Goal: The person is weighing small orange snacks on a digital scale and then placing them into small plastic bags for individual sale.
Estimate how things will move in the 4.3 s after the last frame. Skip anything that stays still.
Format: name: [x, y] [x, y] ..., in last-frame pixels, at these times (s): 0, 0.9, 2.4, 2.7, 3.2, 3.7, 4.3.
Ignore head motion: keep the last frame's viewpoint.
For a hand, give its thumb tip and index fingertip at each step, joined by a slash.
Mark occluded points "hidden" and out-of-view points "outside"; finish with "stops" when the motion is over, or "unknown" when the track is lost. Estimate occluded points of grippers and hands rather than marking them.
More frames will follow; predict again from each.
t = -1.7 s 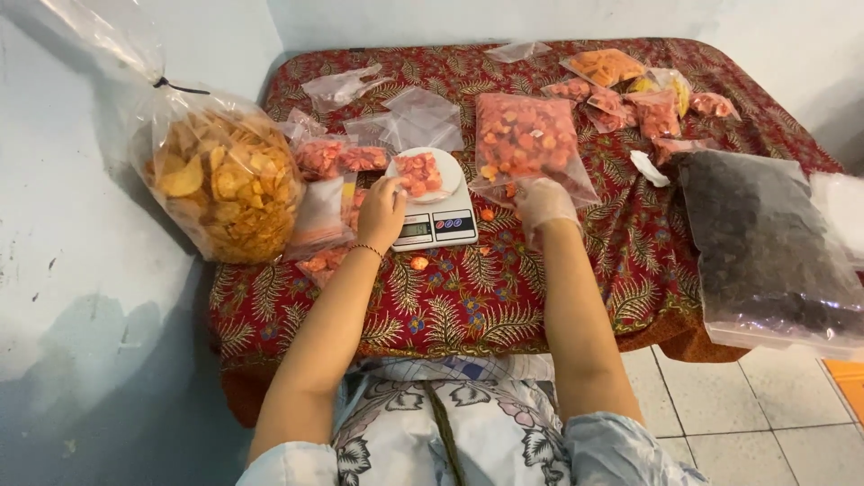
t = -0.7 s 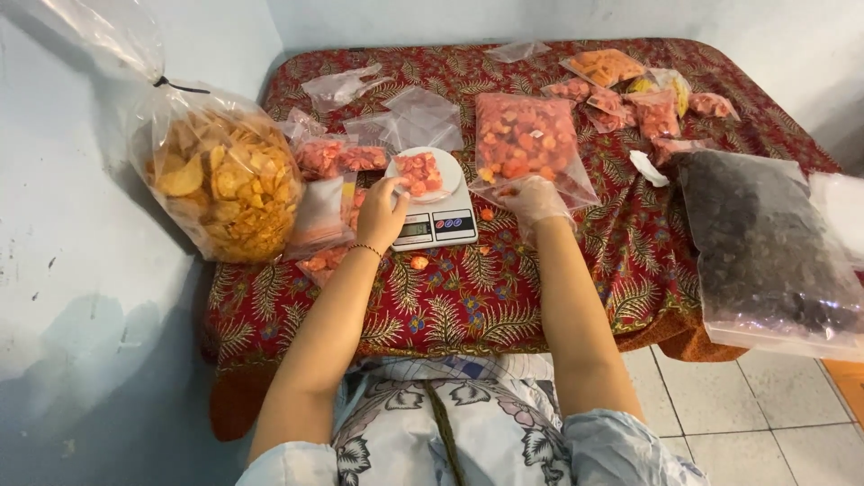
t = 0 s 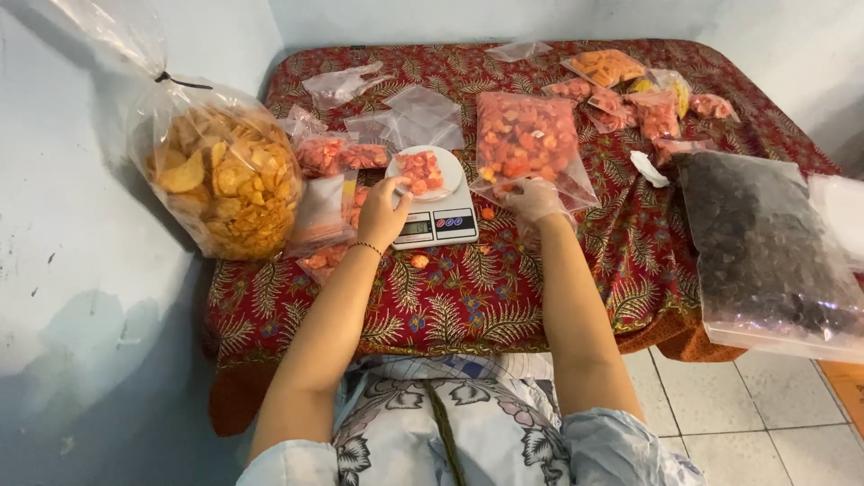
right hand: [501, 195]/[506, 188] [496, 196]/[509, 193] [490, 193]/[493, 196] [492, 195]/[490, 193] [486, 197]/[486, 196] stops

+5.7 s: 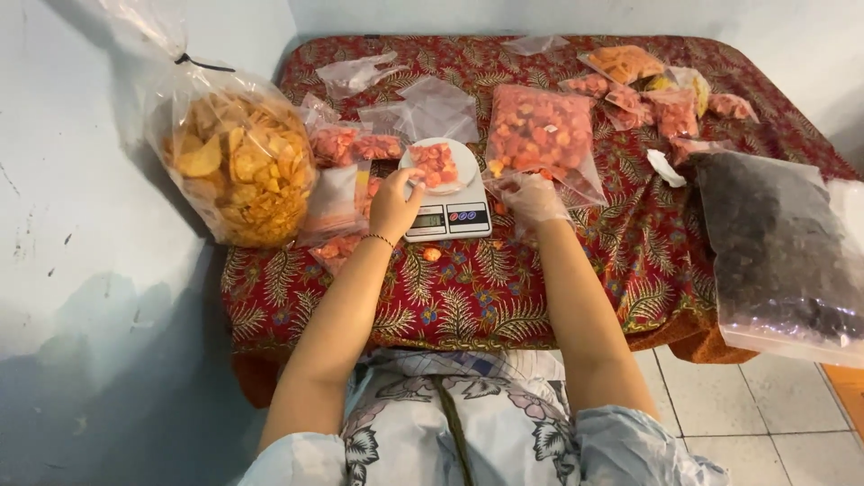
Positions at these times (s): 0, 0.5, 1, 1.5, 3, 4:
orange snack piece: hidden [512, 180] [474, 183] hidden hidden hidden
left hand: [423, 187]/[423, 176] [425, 191]/[423, 176] [427, 198]/[423, 183] [433, 196]/[426, 187] [433, 189]/[426, 194] [410, 173]/[417, 171]
right hand: [503, 196]/[499, 193] [504, 193]/[509, 181] [473, 195]/[467, 186] [450, 201]/[453, 195] [446, 190]/[451, 192] [515, 171]/[500, 161]

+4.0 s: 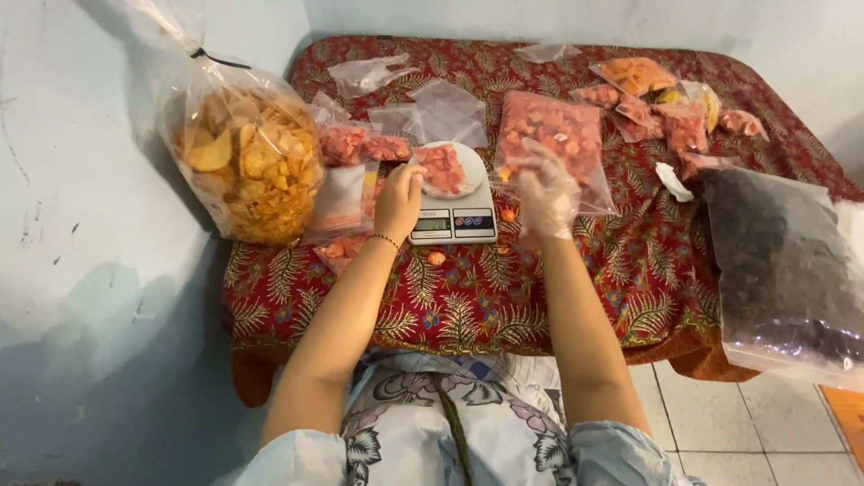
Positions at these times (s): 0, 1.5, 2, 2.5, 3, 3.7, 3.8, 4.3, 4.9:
small zip bag of orange snacks: [440, 169] [417, 198] [434, 201] [452, 215] [462, 215] [454, 220] stops
left hand: [418, 175]/[425, 174] [389, 160]/[392, 158] [409, 165]/[411, 165] [433, 184]/[426, 165] [433, 189]/[428, 165] [440, 191]/[433, 172] [447, 193]/[442, 178] [444, 192]/[441, 188] [450, 195]/[449, 190]
right hand: [524, 178]/[510, 168] [463, 221]/[458, 201] [448, 213]/[453, 189] [478, 190]/[474, 189] [478, 188]/[473, 186] [477, 192]/[475, 190] [477, 191]/[474, 187] [470, 196]/[466, 191] [470, 195]/[466, 189]

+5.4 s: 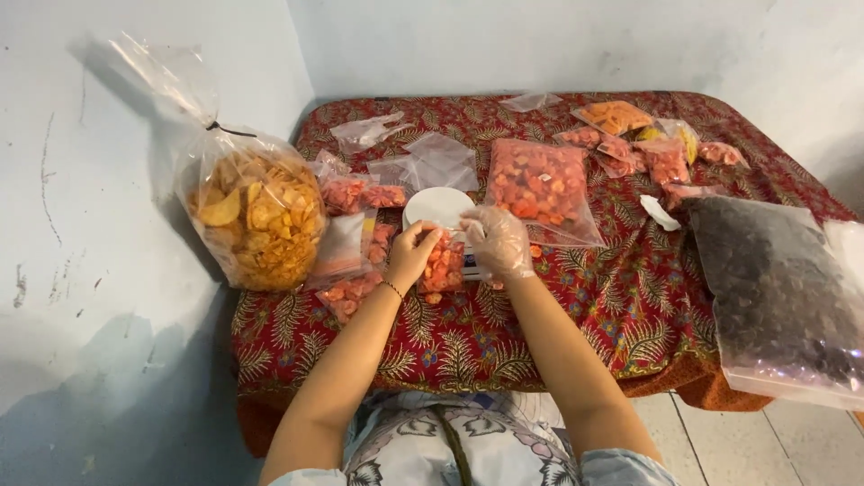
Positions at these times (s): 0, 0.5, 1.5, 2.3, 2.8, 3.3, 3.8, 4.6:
small zip bag of orange snacks: [441, 261] [439, 254] [436, 250] [446, 254] [448, 256] [452, 259] [406, 182] [390, 188]
left hand: [440, 232]/[439, 230] [432, 226]/[435, 226] [436, 220]/[437, 221] [436, 227]/[443, 228] [444, 224]/[449, 228] [443, 226]/[451, 231] [375, 199]/[370, 185] [385, 253]/[363, 220]
right hand: [469, 223]/[463, 216] [479, 230]/[479, 225] [464, 227]/[464, 226] [464, 229]/[463, 227] [461, 234]/[456, 230] [463, 231]/[457, 226] [524, 195]/[520, 195] [508, 204]/[502, 198]

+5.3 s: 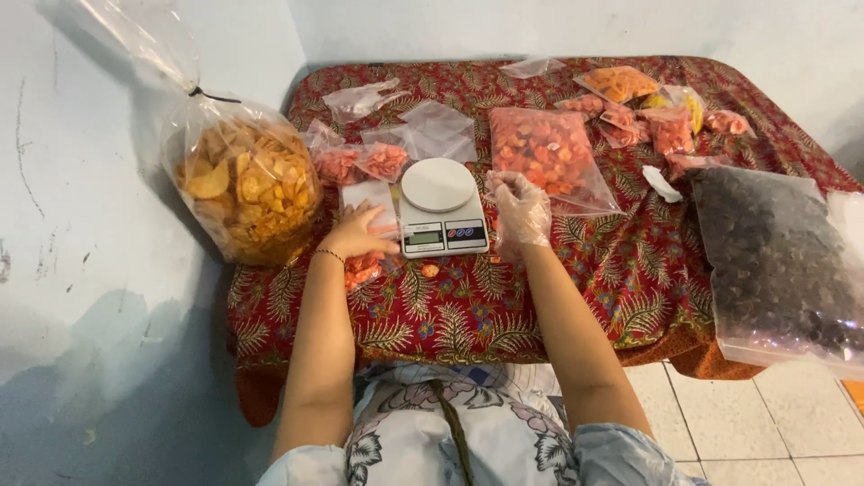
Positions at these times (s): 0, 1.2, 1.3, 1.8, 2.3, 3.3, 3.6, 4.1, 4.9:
left hand: [405, 259]/[384, 211] [385, 206]/[376, 197] [378, 204]/[366, 195] [384, 219]/[385, 208] [365, 212]/[375, 180] [367, 213]/[368, 210] [370, 212]/[369, 206] [383, 216]/[380, 215] [382, 206]/[376, 204]
right hand: [493, 182]/[486, 179] [482, 185]/[478, 180] [481, 186]/[477, 181] [477, 190]/[475, 185] [478, 190]/[475, 185] [477, 193]/[473, 186] [479, 194]/[475, 188] [474, 194]/[471, 188] [434, 217]/[429, 202]

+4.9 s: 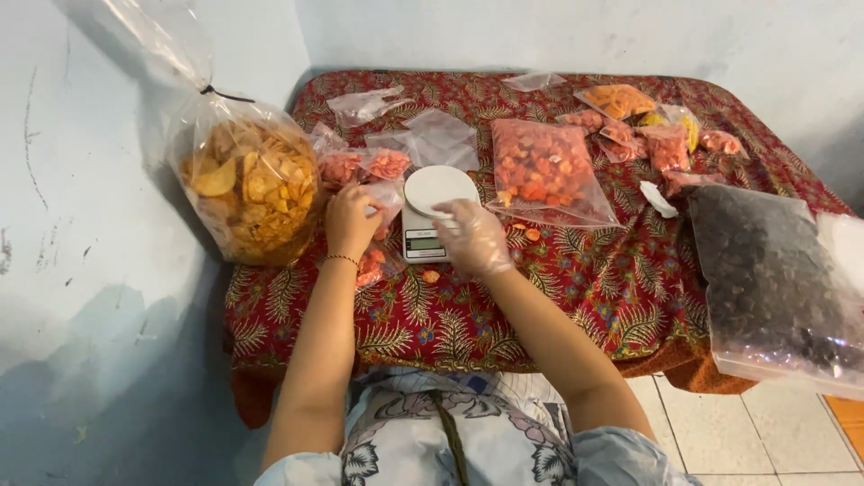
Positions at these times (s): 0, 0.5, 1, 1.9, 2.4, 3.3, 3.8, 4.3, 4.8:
pack of empty plastic bags: [381, 204] [388, 208] [390, 209] [378, 221] [359, 213] stops
single empty clear zip bag: hidden hidden hidden [365, 163] [397, 189] [408, 196] [401, 198] [417, 207] [419, 206]
left hand: [384, 213]/[379, 211] [389, 209]/[385, 211] [393, 211]/[389, 209] [351, 176]/[347, 177] [402, 200]/[399, 198] [415, 204]/[411, 203] [414, 211]/[414, 207] [424, 221]/[422, 217] [416, 215]/[417, 221]
right hand: [438, 225]/[433, 210] [401, 232]/[402, 213] [404, 234]/[403, 207] [389, 251]/[384, 242] [414, 210]/[411, 204] [426, 215]/[426, 211] [421, 216]/[427, 212] [429, 212]/[426, 214] [421, 222]/[420, 218]

